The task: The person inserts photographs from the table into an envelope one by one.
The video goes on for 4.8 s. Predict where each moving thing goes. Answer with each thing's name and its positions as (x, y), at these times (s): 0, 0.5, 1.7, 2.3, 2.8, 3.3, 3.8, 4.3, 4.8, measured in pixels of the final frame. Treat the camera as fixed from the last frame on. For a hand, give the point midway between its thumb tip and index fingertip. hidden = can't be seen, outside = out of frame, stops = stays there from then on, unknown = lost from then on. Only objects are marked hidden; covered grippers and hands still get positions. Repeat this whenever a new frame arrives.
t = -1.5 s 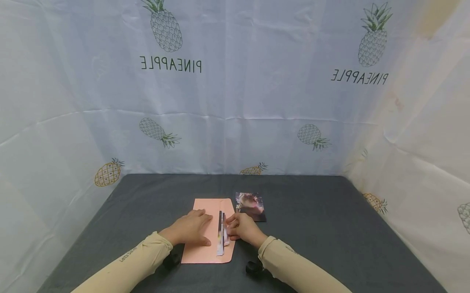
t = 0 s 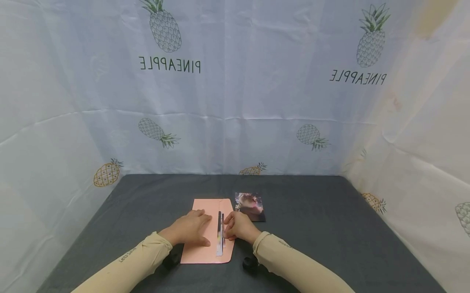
right hand: (224, 234) (224, 234) (252, 206) (264, 205) (260, 208) (261, 210) (260, 212) stops

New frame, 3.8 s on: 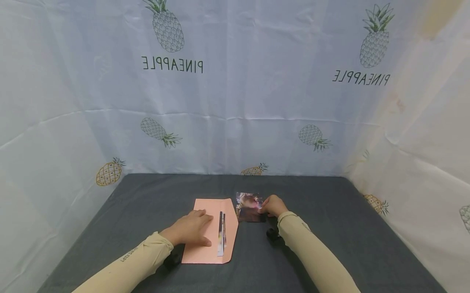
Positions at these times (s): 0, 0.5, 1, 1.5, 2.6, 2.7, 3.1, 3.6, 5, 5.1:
dark purple photograph: (250, 207) (251, 207) (248, 207) (249, 205) (249, 210) (247, 211) (245, 215) (243, 217) (239, 220) (238, 220)
right hand: (262, 213) (261, 211) (259, 214) (261, 210) (262, 206) (260, 207) (256, 211) (252, 212) (247, 215) (246, 215)

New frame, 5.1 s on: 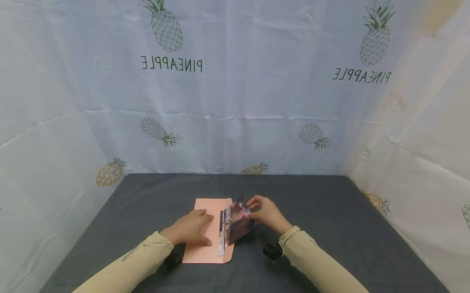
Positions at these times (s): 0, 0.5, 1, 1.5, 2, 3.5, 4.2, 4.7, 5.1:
dark purple photograph: (239, 220) (239, 221) (239, 221) (239, 222) (238, 224) (233, 229) (230, 231) stops
right hand: (247, 214) (247, 215) (247, 216) (247, 216) (244, 219) (238, 224) (234, 227) (231, 231) (227, 233)

